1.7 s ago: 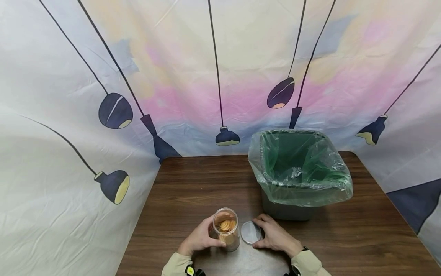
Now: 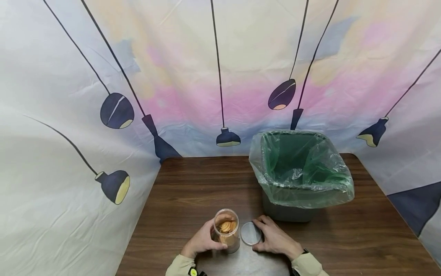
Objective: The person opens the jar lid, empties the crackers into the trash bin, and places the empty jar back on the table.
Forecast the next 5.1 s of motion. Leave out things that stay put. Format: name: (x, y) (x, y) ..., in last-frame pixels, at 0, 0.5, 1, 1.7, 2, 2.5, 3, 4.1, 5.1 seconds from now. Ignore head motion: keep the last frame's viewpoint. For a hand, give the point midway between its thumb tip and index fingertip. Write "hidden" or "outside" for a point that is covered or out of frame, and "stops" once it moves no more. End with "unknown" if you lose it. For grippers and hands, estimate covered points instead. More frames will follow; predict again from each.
right hand: (246, 235) (247, 234) (246, 230) (245, 226) (244, 226) (244, 223) (243, 222) (246, 219) (251, 215)

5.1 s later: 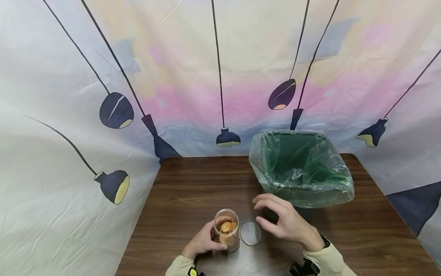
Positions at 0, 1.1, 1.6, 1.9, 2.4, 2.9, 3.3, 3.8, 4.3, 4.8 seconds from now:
right hand: (251, 215) (255, 204) (257, 201) (259, 199) (266, 194) (269, 190) (273, 184) (283, 175) (288, 172) (292, 168)

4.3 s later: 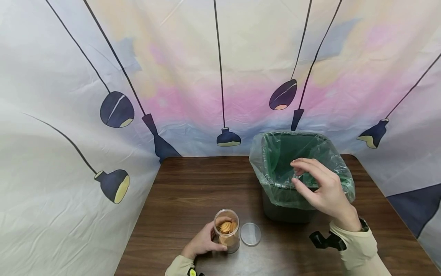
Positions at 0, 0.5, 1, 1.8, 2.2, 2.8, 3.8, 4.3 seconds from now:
right hand: (289, 173) (293, 169) (297, 164) (304, 160) (307, 158) (313, 157) (322, 152) (326, 151)

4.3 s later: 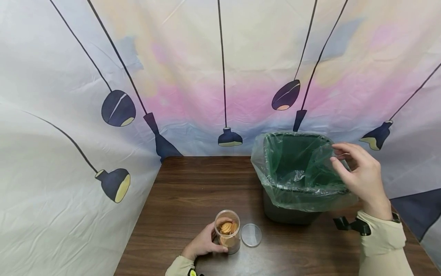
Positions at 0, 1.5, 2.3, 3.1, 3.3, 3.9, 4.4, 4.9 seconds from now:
right hand: (329, 153) (340, 152) (340, 155) (336, 157) stops

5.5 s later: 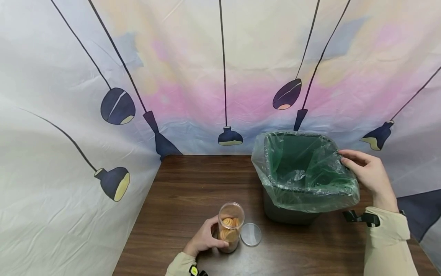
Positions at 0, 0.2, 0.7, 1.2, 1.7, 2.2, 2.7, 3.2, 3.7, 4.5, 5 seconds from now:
clear plastic jar of crackers: (230, 228) (230, 226) (230, 220) (230, 214) (228, 208) (228, 201) (227, 193) (229, 187) (232, 180) (238, 170) (238, 168)
left hand: (225, 231) (225, 231) (225, 226) (224, 220) (223, 214) (222, 208) (220, 199) (221, 192) (223, 186) (227, 175) (227, 173)

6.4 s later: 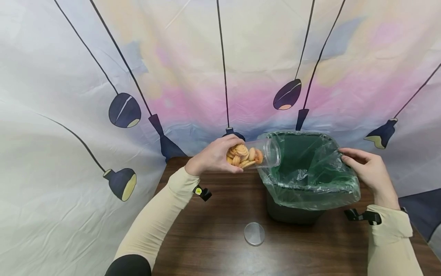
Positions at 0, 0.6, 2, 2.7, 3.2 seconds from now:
clear plastic jar of crackers: (252, 154) (255, 152) (259, 150) (262, 149) (263, 147)
left hand: (239, 158) (241, 155) (246, 149) (246, 146) (250, 143)

